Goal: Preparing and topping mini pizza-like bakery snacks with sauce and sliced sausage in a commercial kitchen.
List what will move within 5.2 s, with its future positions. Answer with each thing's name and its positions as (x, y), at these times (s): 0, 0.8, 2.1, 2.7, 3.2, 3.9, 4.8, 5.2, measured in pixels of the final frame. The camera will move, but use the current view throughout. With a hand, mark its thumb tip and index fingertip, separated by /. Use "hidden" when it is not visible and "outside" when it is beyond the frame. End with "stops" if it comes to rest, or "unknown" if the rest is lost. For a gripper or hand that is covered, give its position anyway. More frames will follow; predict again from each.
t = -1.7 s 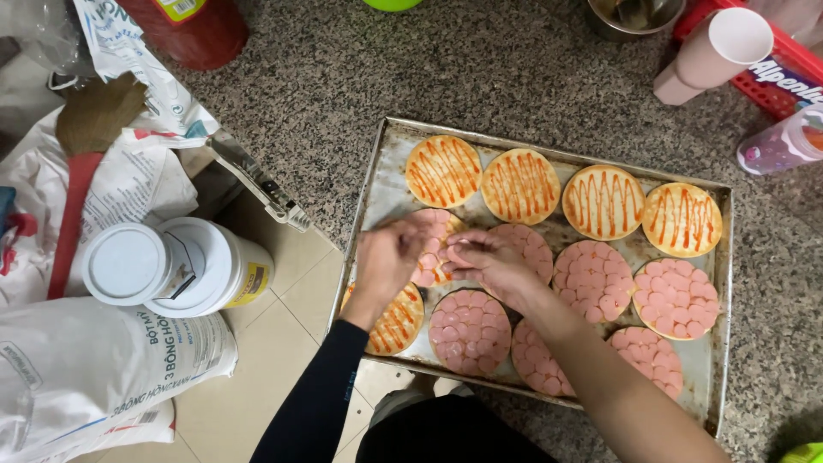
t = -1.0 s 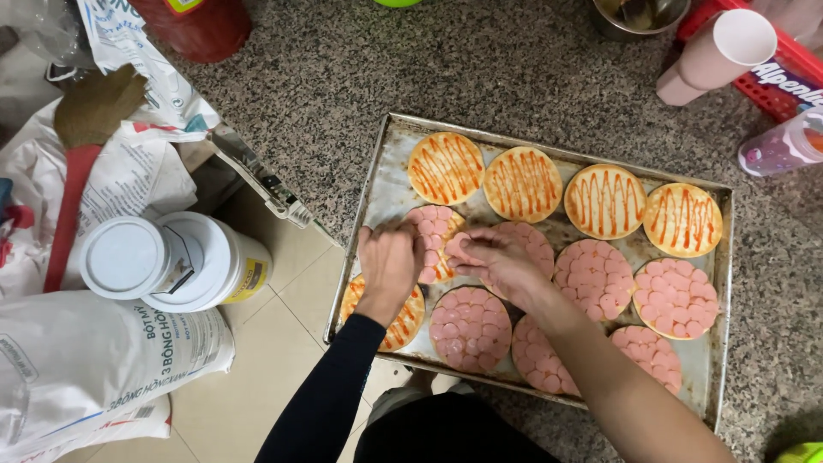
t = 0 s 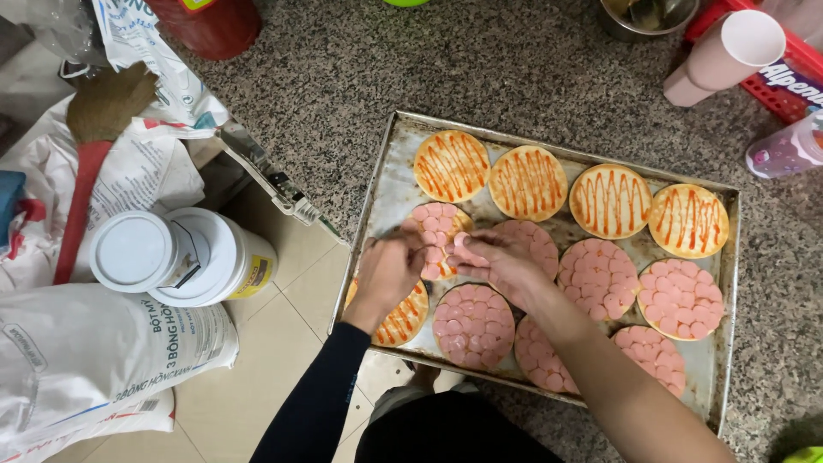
handful of pink sausage slices: (468, 251) (452, 255) (468, 254) (471, 254) (463, 250) (469, 252) (502, 243) (494, 242)
left hand: (424, 253)/(423, 248) (437, 245)/(430, 245) (445, 247)/(447, 236) (397, 232)/(392, 235) (413, 236)/(404, 242) (462, 244)/(461, 239) (458, 216)/(447, 215) (459, 214)/(451, 216)
right hand: (466, 239)/(458, 237) (456, 245)/(447, 242) (464, 236)/(454, 238) (471, 235)/(461, 237) (465, 246)/(457, 240) (472, 251)/(463, 244) (504, 234)/(493, 228) (494, 235)/(488, 232)

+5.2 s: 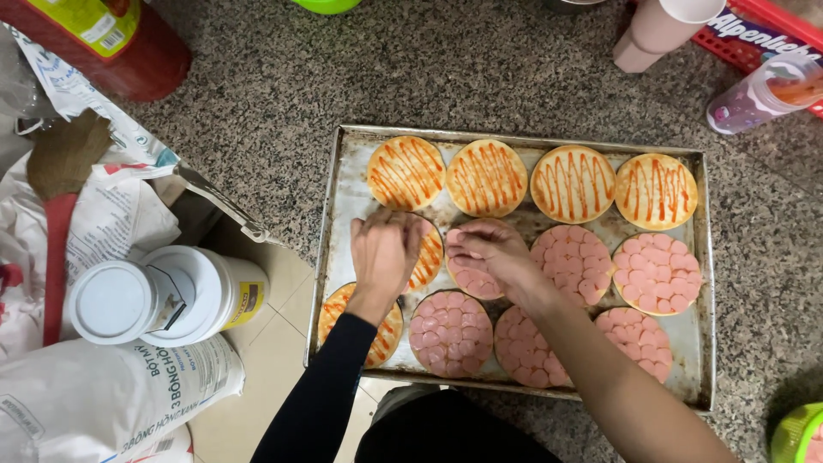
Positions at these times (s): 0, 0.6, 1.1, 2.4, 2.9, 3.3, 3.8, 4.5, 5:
handful of pink sausage slices: (463, 243) (474, 239) (484, 245) (470, 240) (475, 239) (469, 242) (456, 249) (477, 242) (469, 239)
left hand: (419, 222)/(413, 225) (419, 234)/(426, 231) (429, 237)/(428, 236) (437, 242)/(436, 238) (432, 251)/(430, 253) (428, 249)/(422, 243) (441, 252)/(443, 241) (416, 256)/(416, 257) (424, 258)/(418, 258)
right hand: (461, 236)/(456, 233) (471, 229)/(463, 217) (487, 220)/(472, 227) (473, 224)/(466, 224) (474, 232)/(466, 228) (470, 235)/(466, 230) (463, 236)/(457, 234) (477, 225)/(471, 227) (472, 234)/(462, 227)

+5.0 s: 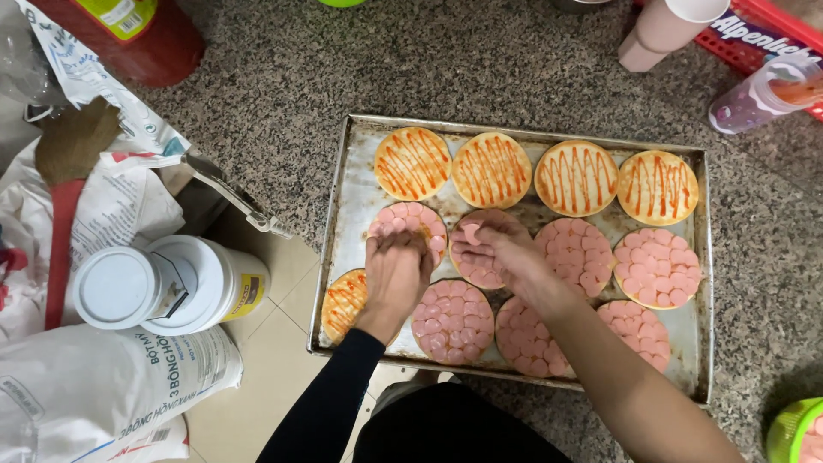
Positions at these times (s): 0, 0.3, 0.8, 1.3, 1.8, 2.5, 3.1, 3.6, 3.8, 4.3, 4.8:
handful of pink sausage slices: (472, 234) (458, 239) (447, 246) (452, 239) (449, 241) hidden hidden hidden hidden hidden hidden
left hand: (427, 251)/(422, 251) (437, 241)/(434, 237) (418, 241)/(415, 238) (415, 263)/(410, 264) (420, 257)/(409, 239) (422, 223)/(417, 227) (421, 223)/(415, 217) (492, 236)/(481, 240) (596, 289)/(584, 284) (820, 443)/(816, 430) outside
right hand: (475, 229)/(465, 222) (460, 234)/(458, 232) (450, 244)/(440, 237) (460, 233)/(456, 231) (457, 235)/(453, 231) (463, 230)/(454, 229) (468, 229)/(461, 228) (543, 232)/(529, 229) (670, 282)/(649, 276) outside outside

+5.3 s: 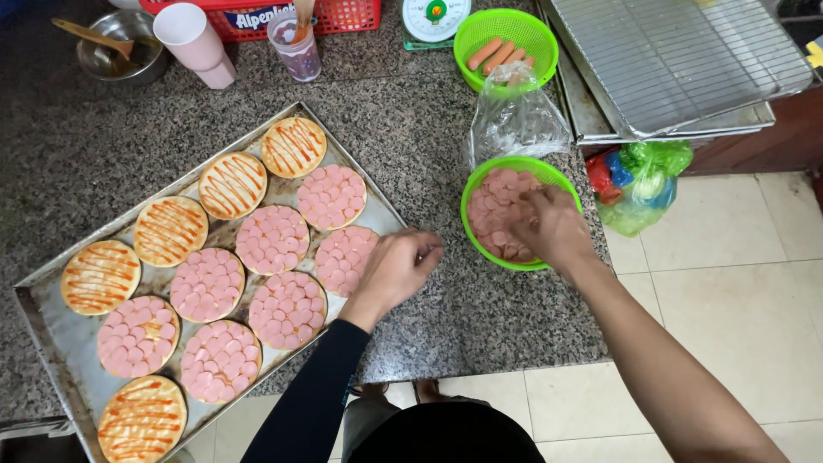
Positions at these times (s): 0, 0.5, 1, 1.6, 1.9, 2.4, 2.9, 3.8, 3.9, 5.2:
handful of pink sausage slices: hidden (518, 212) (529, 198) (362, 234) (259, 266) (206, 283) (192, 287) (178, 312) (171, 318) (168, 306)
left hand: (437, 252)/(438, 246) (443, 257)/(442, 250) (437, 258)/(438, 247) (342, 261)/(336, 252) (228, 298)/(225, 297) (89, 353)/(92, 350) (123, 324)/(124, 333) (123, 324)/(125, 322) (125, 327)/(123, 323) (113, 334)/(112, 336)
right hand: (511, 223)/(525, 195) (509, 218)/(516, 211) (528, 195)/(521, 192) (362, 236)/(356, 233) (261, 268)/(255, 270) (199, 282)/(205, 287) (187, 285)/(193, 283) (175, 309)/(179, 311) (168, 315)/(173, 317) (161, 305)/(171, 307)

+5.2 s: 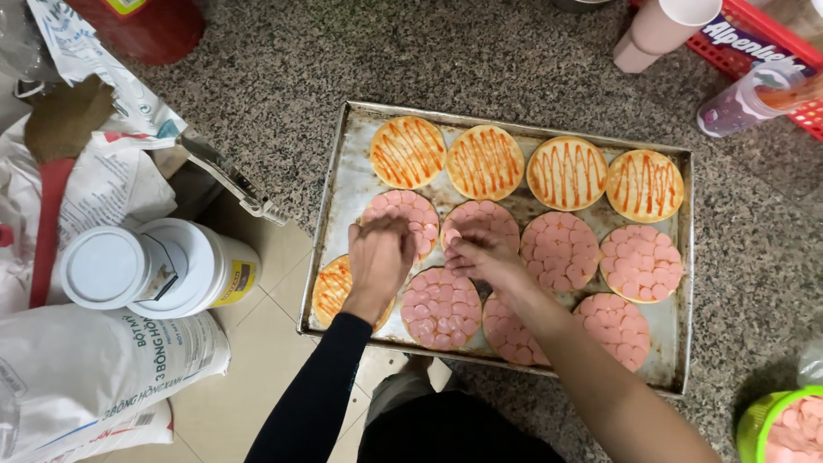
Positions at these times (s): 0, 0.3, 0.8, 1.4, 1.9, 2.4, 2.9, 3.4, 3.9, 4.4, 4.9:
handful of pink sausage slices: (453, 242) (450, 245) (437, 248) hidden hidden hidden hidden hidden hidden hidden hidden
handful of pink sausage slices: hidden hidden hidden hidden hidden hidden hidden outside outside outside (606, 346)
left hand: (411, 236)/(407, 235) (412, 234)/(404, 228) (410, 241)/(416, 237) (404, 241)/(402, 233) (404, 236)/(408, 216) (614, 313)/(615, 291) (795, 432)/(810, 415) outside outside outside (618, 361)/(613, 348)
right hand: (454, 240)/(450, 242) (452, 243)/(448, 240) (440, 251)/(432, 247) (447, 248)/(441, 249) (463, 226)/(466, 251) (649, 283)/(633, 295) outside outside outside outside (624, 332)/(610, 325)

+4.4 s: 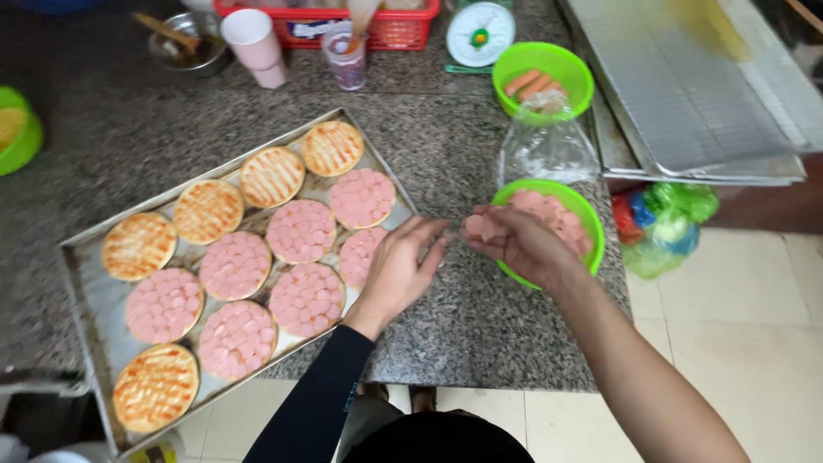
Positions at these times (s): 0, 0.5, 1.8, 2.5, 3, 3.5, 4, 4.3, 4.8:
handful of pink sausage slices: (482, 228) (322, 277) (181, 335) (170, 339) (164, 352) (165, 346) (169, 351) (167, 357) (141, 366)
left hand: (442, 243)/(447, 223) (288, 281)/(286, 275) (109, 367)/(116, 374) (96, 369)/(100, 364) (82, 387)/(85, 394) (103, 380)/(98, 386) (97, 378)/(98, 369) (106, 384)/(106, 377) (125, 383)/(132, 385)
right hand: (496, 210)/(478, 211) (322, 260)/(315, 262) (169, 330)/(169, 328) (162, 333)/(160, 329) (152, 346)/(156, 338) (157, 344)/(157, 340) (156, 339)/(155, 343) (152, 345)/(154, 343) (131, 352)/(130, 353)

